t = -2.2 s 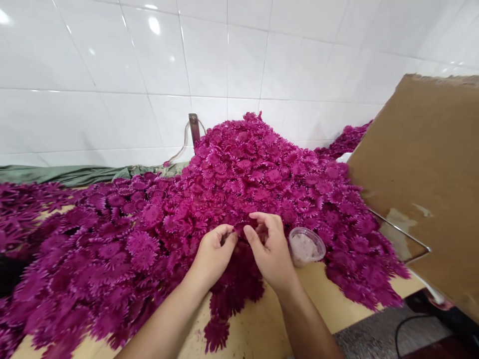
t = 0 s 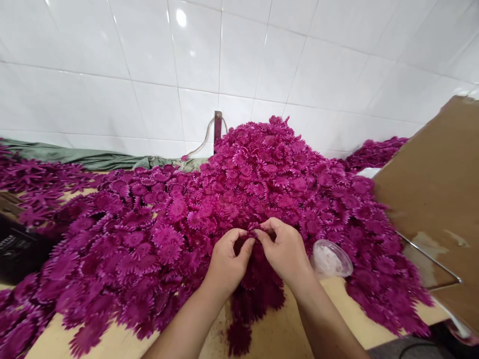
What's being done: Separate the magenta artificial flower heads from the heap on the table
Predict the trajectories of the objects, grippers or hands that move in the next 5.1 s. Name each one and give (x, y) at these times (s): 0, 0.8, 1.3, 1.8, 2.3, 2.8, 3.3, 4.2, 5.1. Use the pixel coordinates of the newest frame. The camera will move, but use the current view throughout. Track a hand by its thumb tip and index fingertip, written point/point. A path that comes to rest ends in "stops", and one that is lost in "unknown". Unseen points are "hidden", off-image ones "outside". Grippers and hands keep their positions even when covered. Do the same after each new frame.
magenta flower head: (250, 233) (244, 242) (253, 237) (222, 351) hidden hidden hidden hidden hidden
magenta flower head: hidden hidden hidden hidden (230, 239) (233, 244) (146, 199) hidden hidden
magenta flower head: hidden hidden hidden hidden hidden hidden hidden (236, 251) (219, 247)
left hand: (253, 239)/(254, 239) (242, 229)/(236, 236) (245, 226)/(243, 237) (222, 213)/(219, 224) (245, 240)/(239, 241) (225, 235)/(231, 245) (163, 198)/(165, 211) (238, 252)/(242, 254) (223, 246)/(223, 248)
right hand: (260, 230)/(258, 234) (245, 247)/(261, 260) (257, 246)/(269, 259) (229, 316)/(239, 326) (245, 243)/(248, 243) (242, 245)/(243, 258) (231, 307)/(235, 335) (239, 241)/(251, 261) (227, 246)/(230, 253)

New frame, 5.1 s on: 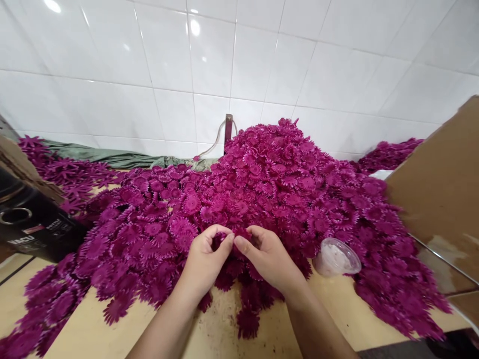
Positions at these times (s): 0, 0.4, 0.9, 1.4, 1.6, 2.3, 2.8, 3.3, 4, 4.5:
magenta flower head: (231, 237) (236, 238) (239, 236) (222, 235) (227, 239) (235, 232) (228, 237) (227, 233) (228, 225) (228, 239)
left hand: (234, 236)/(234, 238) (236, 236)/(236, 236) (243, 240)/(242, 231) (237, 231)/(234, 221) (237, 236)/(239, 235) (241, 224)/(240, 242) (233, 233)/(230, 245) unknown
right hand: (238, 236)/(240, 243) (240, 237)/(241, 247) (237, 230)/(242, 250) (267, 217)/(265, 219) (269, 216)/(277, 202) (238, 232)/(233, 227) (266, 211)/(266, 209) (235, 233)/(232, 227) (234, 220)/(235, 227) (230, 236)/(236, 249)

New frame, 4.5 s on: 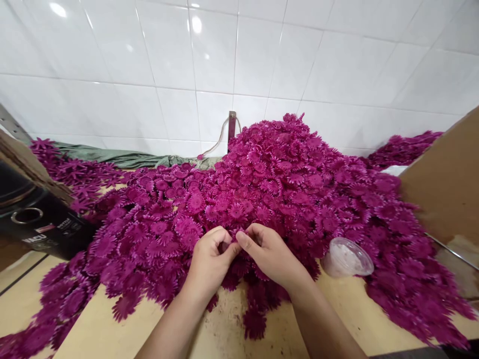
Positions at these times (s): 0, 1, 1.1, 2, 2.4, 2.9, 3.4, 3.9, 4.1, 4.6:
magenta flower head: hidden hidden hidden (211, 216) (226, 230) (218, 236) (228, 238) (231, 235) (230, 232) (210, 217)
left hand: (240, 237)/(227, 254) (222, 239)/(220, 220) (227, 241)/(233, 224) (209, 210)/(208, 214) (230, 223)/(223, 244) (230, 235)/(229, 239) (231, 232)/(236, 245) (235, 237)/(239, 241) (234, 231)/(233, 234) (211, 214)/(209, 215)
right hand: (235, 235)/(242, 248) (261, 226)/(263, 228) (256, 228)/(260, 235) (257, 226)/(260, 223) (226, 237)/(229, 234) (238, 231)/(240, 238) (234, 242)/(236, 240) (239, 236)/(226, 232) (244, 233)/(226, 223) (276, 231)/(263, 209)

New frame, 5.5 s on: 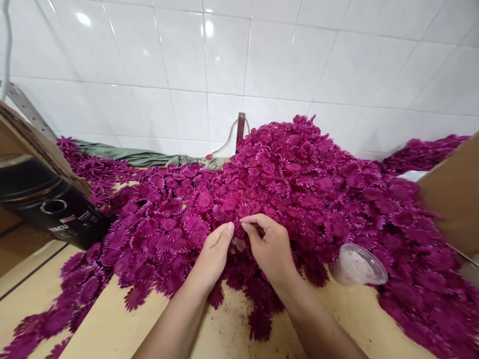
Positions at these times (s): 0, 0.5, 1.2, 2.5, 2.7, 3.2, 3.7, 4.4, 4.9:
magenta flower head: (238, 229) (197, 212) hidden hidden hidden hidden hidden hidden hidden
magenta flower head: hidden hidden (242, 231) (236, 222) (234, 222) (229, 218) (179, 194) hidden hidden
magenta flower head: hidden hidden hidden hidden hidden hidden hidden (237, 240) (170, 206)
left hand: (238, 224)/(239, 240) (202, 206)/(202, 214) (244, 232)/(248, 238) (238, 220)/(236, 226) (232, 218)/(229, 220) (227, 214)/(226, 217) (178, 189)/(179, 198) (233, 236)/(234, 243) (183, 197)/(180, 209)
right hand: (246, 224)/(239, 225) (261, 248)/(246, 250) (246, 232)/(241, 232) (239, 223)/(239, 222) (244, 224)/(235, 218) (236, 222)/(240, 232) (250, 246)/(249, 243) (236, 230)/(238, 243) (219, 293)/(223, 307)

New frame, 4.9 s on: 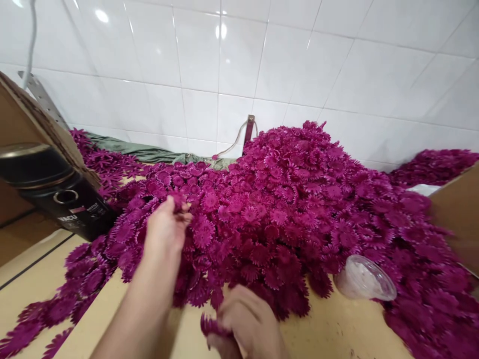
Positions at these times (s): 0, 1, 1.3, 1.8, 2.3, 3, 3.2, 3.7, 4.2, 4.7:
magenta flower head: hidden hidden hidden hidden hidden (241, 241) (239, 228) hidden hidden hidden
magenta flower head: hidden hidden hidden hidden hidden hidden hidden hidden (247, 237) (202, 201)
left hand: (191, 195)/(188, 207) (232, 229)/(229, 234) (232, 232)/(230, 220) (238, 231)/(241, 226) (235, 238)/(237, 225) (240, 244)/(243, 241) (237, 225)/(235, 225) (220, 223)/(223, 218) (251, 240)/(254, 240) (206, 202)/(201, 209)
right hand: (225, 296)/(228, 310) (263, 240)/(267, 260) (271, 231)/(270, 227) (226, 246)/(231, 233) (235, 253)/(242, 239) (241, 235)/(239, 248) (239, 225)/(236, 241) (260, 234)/(260, 228) (250, 234)/(260, 248) (252, 244)/(256, 251)

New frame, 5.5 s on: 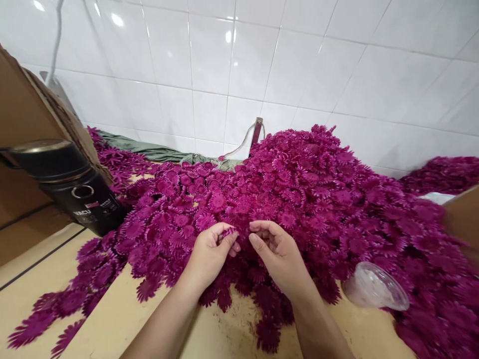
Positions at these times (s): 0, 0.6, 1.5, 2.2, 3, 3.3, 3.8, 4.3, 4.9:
magenta flower head: (228, 234) (235, 233) (231, 236) (234, 250) (248, 234) (239, 234) (236, 239) (220, 224) hidden
left hand: (242, 231)/(239, 236) (244, 227)/(234, 249) (241, 238)/(238, 245) (237, 234)/(224, 256) (252, 244)/(253, 235) (242, 234)/(237, 240) (240, 228)/(228, 244) (218, 215)/(215, 225) (241, 234)/(237, 226)
right hand: (249, 235)/(248, 228) (238, 238)/(239, 234) (260, 224)/(257, 216) (233, 242)/(236, 240) (253, 229)/(259, 234) (248, 232)/(250, 229) (236, 236)/(242, 243) (267, 223)/(269, 214) (240, 234)/(238, 231)

